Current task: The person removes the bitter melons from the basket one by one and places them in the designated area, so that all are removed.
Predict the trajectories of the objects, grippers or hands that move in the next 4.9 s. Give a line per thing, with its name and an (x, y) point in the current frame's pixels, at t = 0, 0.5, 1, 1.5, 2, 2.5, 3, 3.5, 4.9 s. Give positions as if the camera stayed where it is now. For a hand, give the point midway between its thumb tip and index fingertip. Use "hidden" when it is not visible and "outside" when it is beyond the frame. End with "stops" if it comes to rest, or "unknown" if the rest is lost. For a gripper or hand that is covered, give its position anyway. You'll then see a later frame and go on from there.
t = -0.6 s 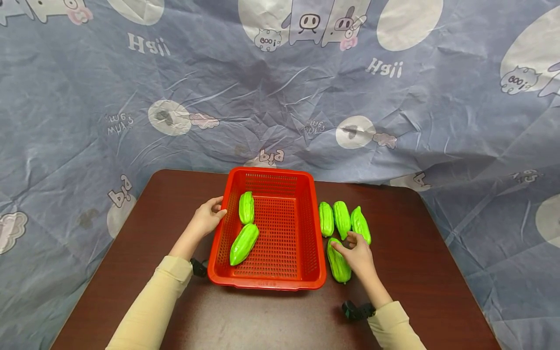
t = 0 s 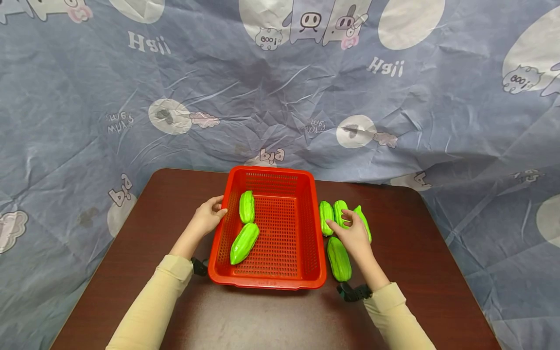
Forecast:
right hand: (342, 215) (329, 197) (311, 188) (289, 183) (274, 184) (263, 190) (258, 197) (254, 204) (256, 209)

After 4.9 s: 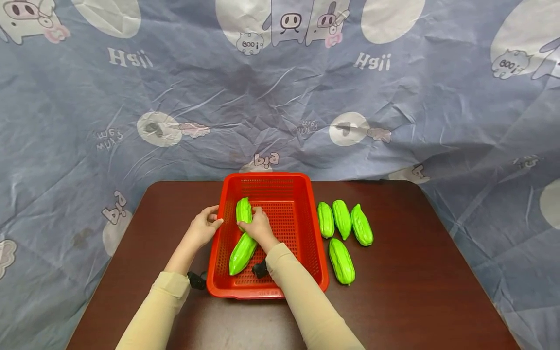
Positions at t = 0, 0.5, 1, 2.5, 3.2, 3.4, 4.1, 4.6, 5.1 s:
green bitter melon: (244, 213) (245, 209) (250, 199) (321, 189) (354, 213) (359, 222) (364, 254) (362, 261) (360, 262)
right hand: (252, 215) (253, 210) (260, 200) (333, 192) (367, 215) (373, 225) (378, 257) (374, 265) (372, 264)

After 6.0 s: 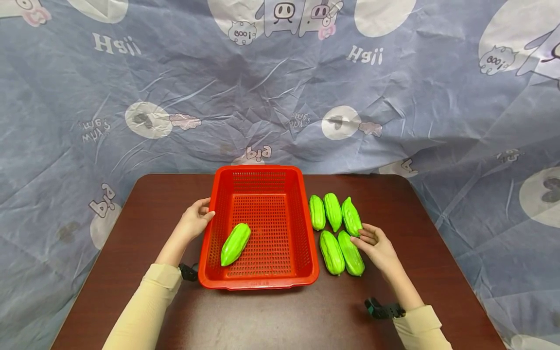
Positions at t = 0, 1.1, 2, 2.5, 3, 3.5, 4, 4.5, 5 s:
green bitter melon: (235, 244) (235, 244) (235, 244) (235, 244) (235, 244) (235, 244) (233, 244) (236, 235) (247, 221)
right hand: (364, 230) (282, 193) (250, 206) (248, 215) (245, 224) (248, 226) (251, 227) (251, 219) (258, 205)

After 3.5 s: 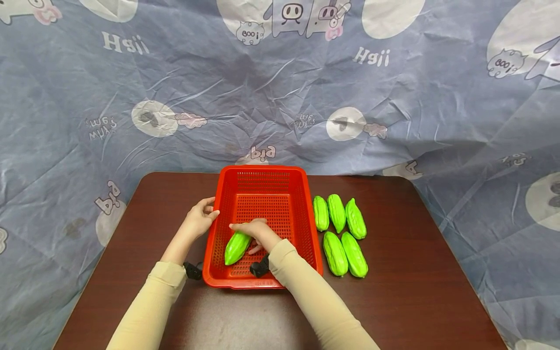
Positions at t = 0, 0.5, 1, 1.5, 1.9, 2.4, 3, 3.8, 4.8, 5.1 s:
green bitter melon: (239, 244) (237, 244) (240, 234) (251, 220) (261, 215) (281, 208) (309, 206) (344, 221) (374, 245) (375, 252)
right hand: (252, 226) (255, 227) (255, 219) (263, 205) (269, 200) (289, 193) (317, 190) (350, 204) (374, 229) (375, 235)

